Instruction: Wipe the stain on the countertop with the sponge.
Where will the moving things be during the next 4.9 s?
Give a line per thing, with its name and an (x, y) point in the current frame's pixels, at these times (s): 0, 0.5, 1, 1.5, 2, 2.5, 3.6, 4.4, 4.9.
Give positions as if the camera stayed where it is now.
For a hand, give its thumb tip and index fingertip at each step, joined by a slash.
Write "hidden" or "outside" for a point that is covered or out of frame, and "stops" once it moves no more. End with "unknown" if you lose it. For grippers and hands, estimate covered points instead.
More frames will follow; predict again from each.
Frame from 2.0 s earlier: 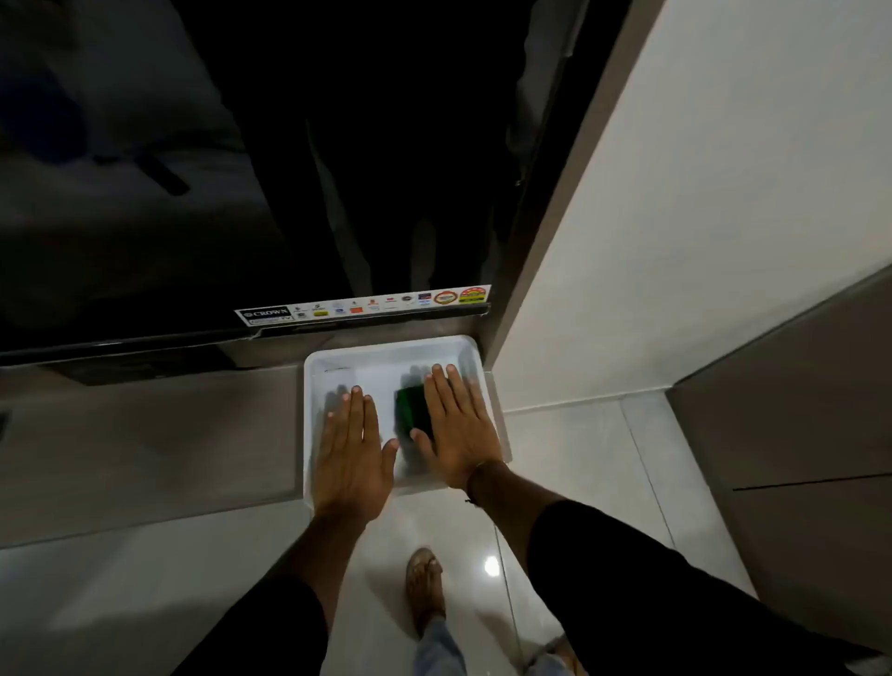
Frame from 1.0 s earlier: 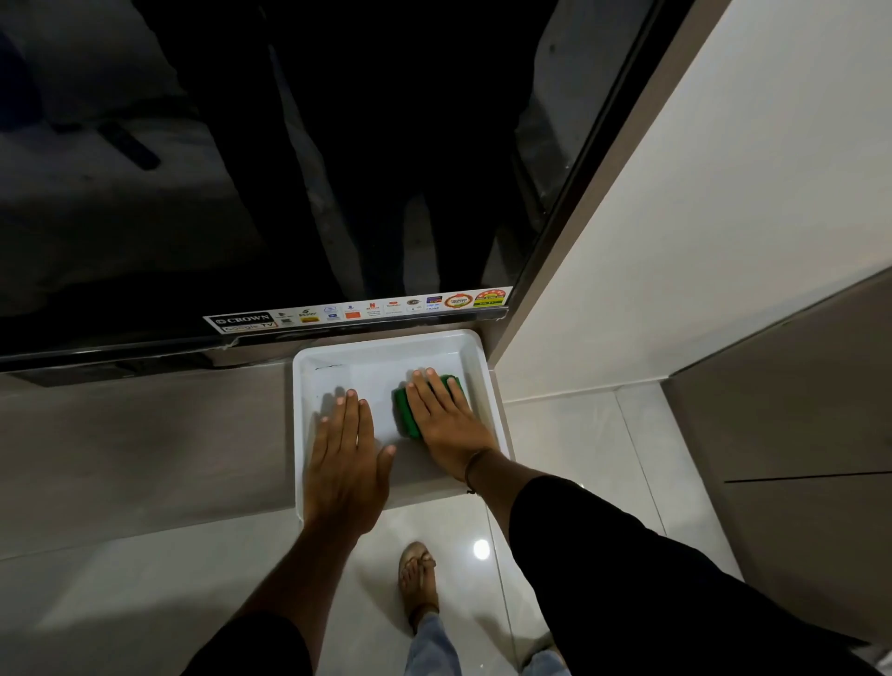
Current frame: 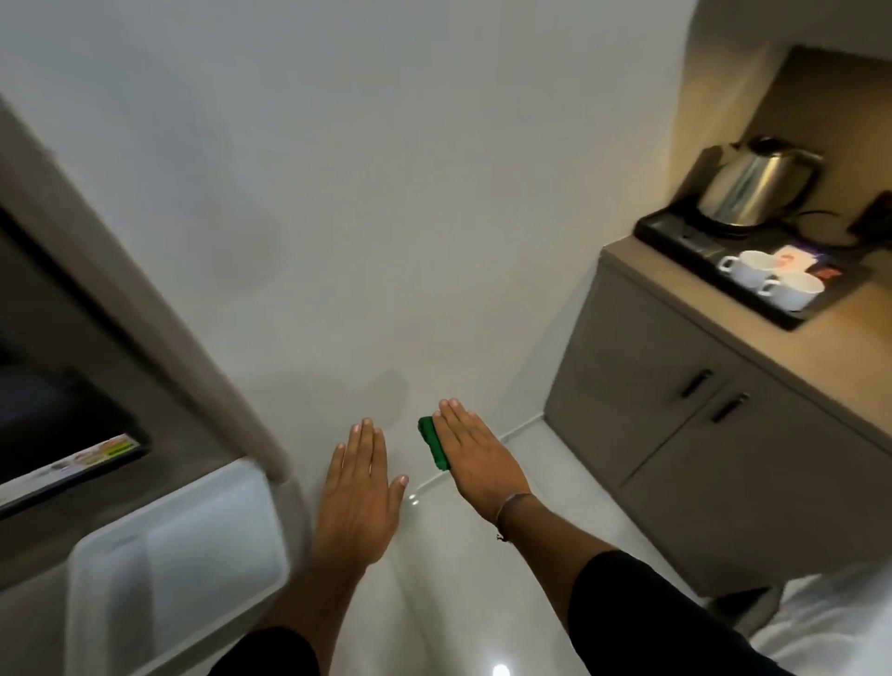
green sponge: (439, 440) (757, 412) outside outside outside outside outside outside outside
left hand: (402, 474)/(373, 433) (703, 413)/(677, 366) (860, 383)/(857, 342) (885, 376)/(880, 343) (880, 374)/(878, 347) stops
right hand: (466, 446)/(442, 405) (795, 432)/(785, 380) outside outside outside outside outside outside outside

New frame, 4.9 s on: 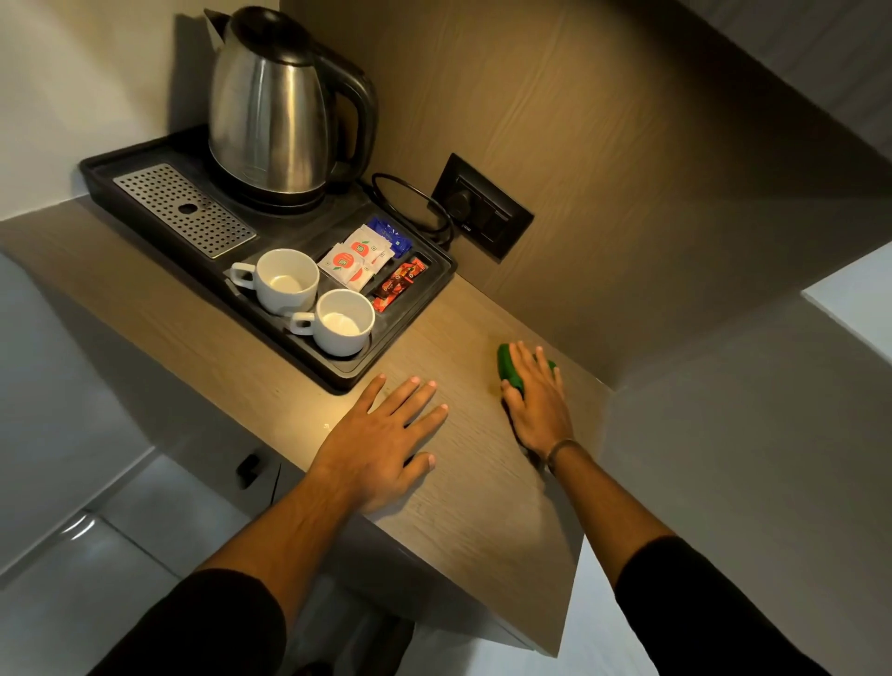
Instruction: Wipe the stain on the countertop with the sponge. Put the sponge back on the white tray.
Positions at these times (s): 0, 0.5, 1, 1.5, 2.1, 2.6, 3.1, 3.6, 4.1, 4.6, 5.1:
green sponge: (516, 367) (523, 377) (523, 389) (523, 430) (544, 448) (518, 455) (501, 442) (498, 442) (385, 532) outside hidden
left hand: (434, 450)/(444, 399) (434, 449)/(443, 398) (435, 450)/(443, 399) (433, 452)/(443, 402) (434, 451)/(443, 400) (433, 452)/(441, 401) (432, 450)/(441, 400) (430, 457)/(434, 395) (277, 586)/(266, 485) outside unknown
right hand: (509, 379)/(517, 340) (515, 391)/(519, 351) (511, 411)/(515, 367) (513, 447)/(517, 399) (537, 462)/(542, 415) (510, 464)/(521, 416) (477, 451)/(505, 404) (494, 461)/(506, 409) (391, 569)/(392, 495) outside unknown

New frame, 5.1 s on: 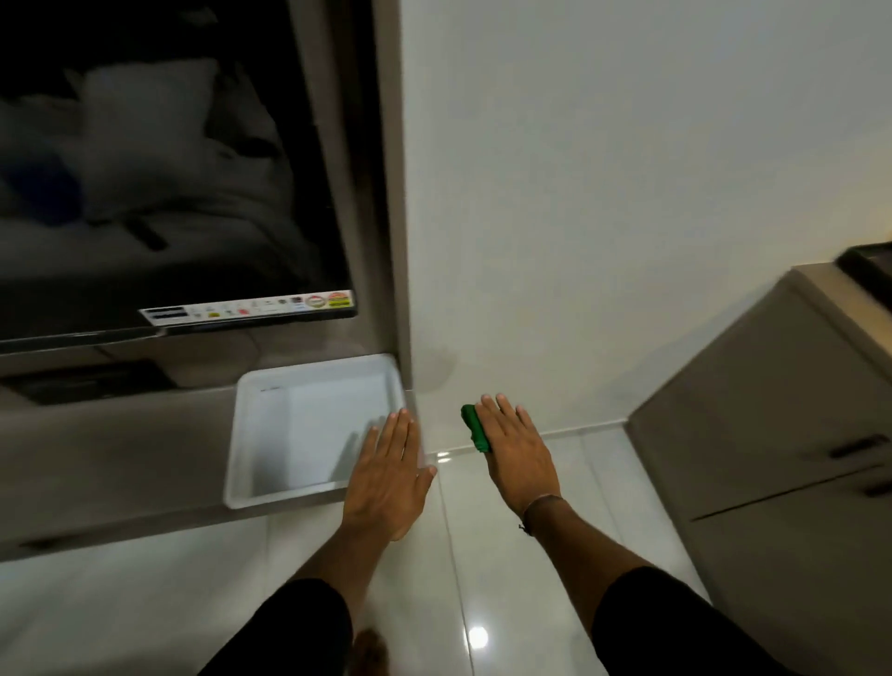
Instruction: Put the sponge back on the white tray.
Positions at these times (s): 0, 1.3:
green sponge: (479, 426) (330, 421)
left hand: (432, 464)/(408, 418) (314, 442)/(292, 405)
right hand: (492, 446)/(481, 401) (313, 438)/(333, 390)

